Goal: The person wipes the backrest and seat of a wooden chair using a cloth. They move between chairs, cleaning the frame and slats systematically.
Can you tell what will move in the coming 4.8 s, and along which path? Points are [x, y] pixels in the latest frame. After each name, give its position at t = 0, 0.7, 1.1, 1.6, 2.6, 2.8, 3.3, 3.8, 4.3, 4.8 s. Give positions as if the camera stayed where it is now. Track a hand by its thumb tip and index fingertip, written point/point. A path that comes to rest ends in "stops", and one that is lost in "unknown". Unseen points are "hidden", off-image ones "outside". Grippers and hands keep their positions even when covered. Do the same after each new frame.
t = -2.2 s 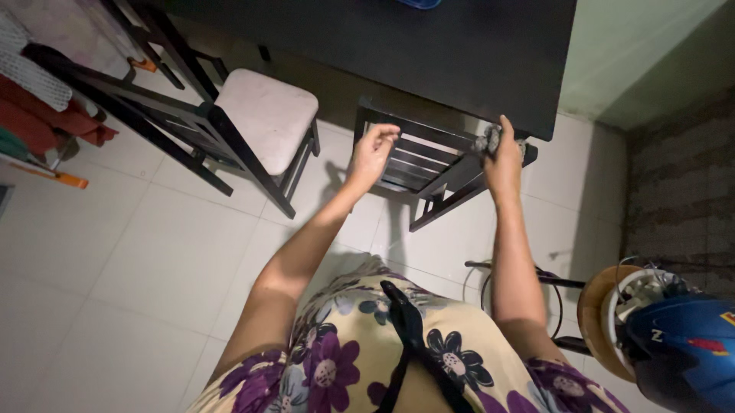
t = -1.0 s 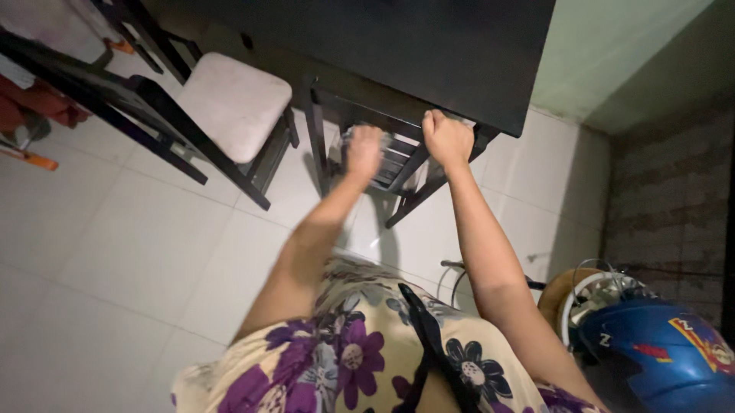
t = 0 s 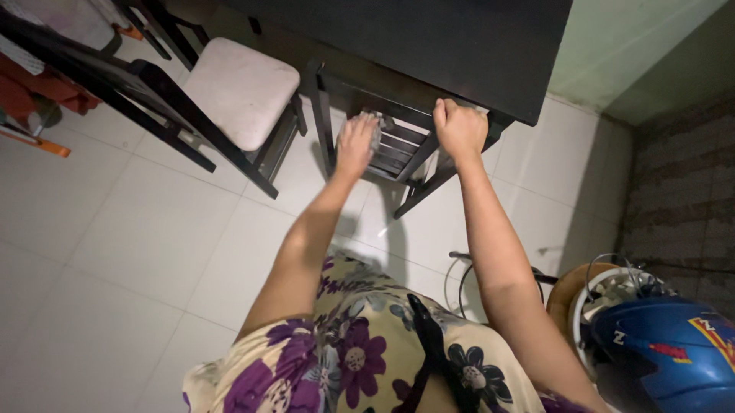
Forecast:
grey cleaning cloth: [371, 128] [397, 153] [381, 151] [395, 156] [376, 157] [398, 166] [399, 165] [350, 160] [365, 141] [361, 126]
left hand: [367, 151]/[372, 124] [401, 172]/[406, 149] [405, 156]/[408, 138] [405, 170]/[408, 145] [393, 158]/[386, 141] [401, 175]/[398, 158] [403, 165]/[406, 151] [353, 156]/[341, 142] [364, 134]/[348, 131] [357, 121]/[341, 121]

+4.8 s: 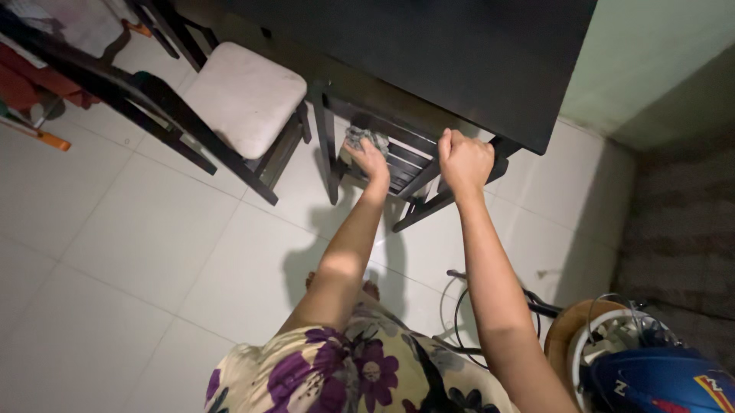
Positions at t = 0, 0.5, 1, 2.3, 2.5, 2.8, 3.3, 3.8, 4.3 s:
grey cleaning cloth: [365, 142] [340, 76] [347, 81] [465, 128] [473, 138] [473, 135] [389, 102] [441, 137] [470, 148]
left hand: [361, 137]/[345, 136] [366, 89]/[356, 67] [361, 97]/[350, 80] [474, 137]/[456, 130] [486, 146]/[468, 141] [483, 151]/[469, 149] [402, 109]/[389, 104] [432, 137]/[438, 130] [464, 149]/[465, 142]
right hand: [447, 131]/[452, 146] [446, 128]/[452, 142] [446, 127]/[451, 139] [511, 121]/[515, 115] [510, 126]/[516, 120] [512, 125]/[515, 118] [513, 125]/[512, 118] [513, 131]/[510, 123] [507, 127]/[506, 120]

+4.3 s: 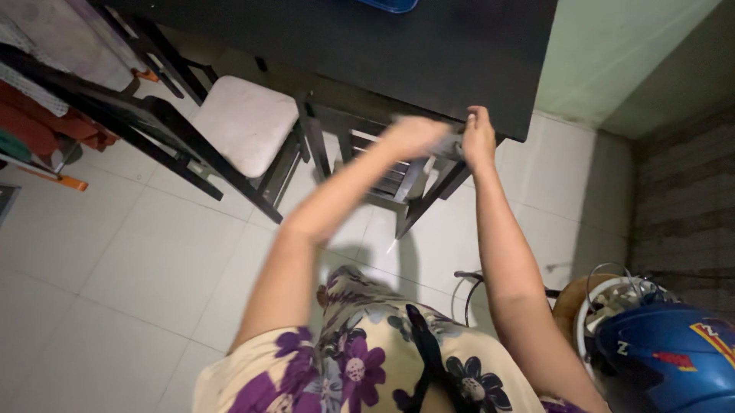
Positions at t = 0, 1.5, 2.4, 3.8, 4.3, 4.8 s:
grey cleaning cloth: [441, 139] [337, 101] [416, 130] [287, 107] [393, 121] [379, 107]
left hand: [435, 140]/[436, 133] [353, 108]/[329, 108] [413, 152]/[415, 125] [290, 108]/[292, 111] [385, 129]/[386, 107] [385, 112]/[368, 110]
right hand: [473, 116]/[472, 111] [464, 121]/[460, 113] [466, 121]/[459, 109] [464, 122]/[455, 113] [464, 121]/[456, 112] [460, 118]/[454, 107]

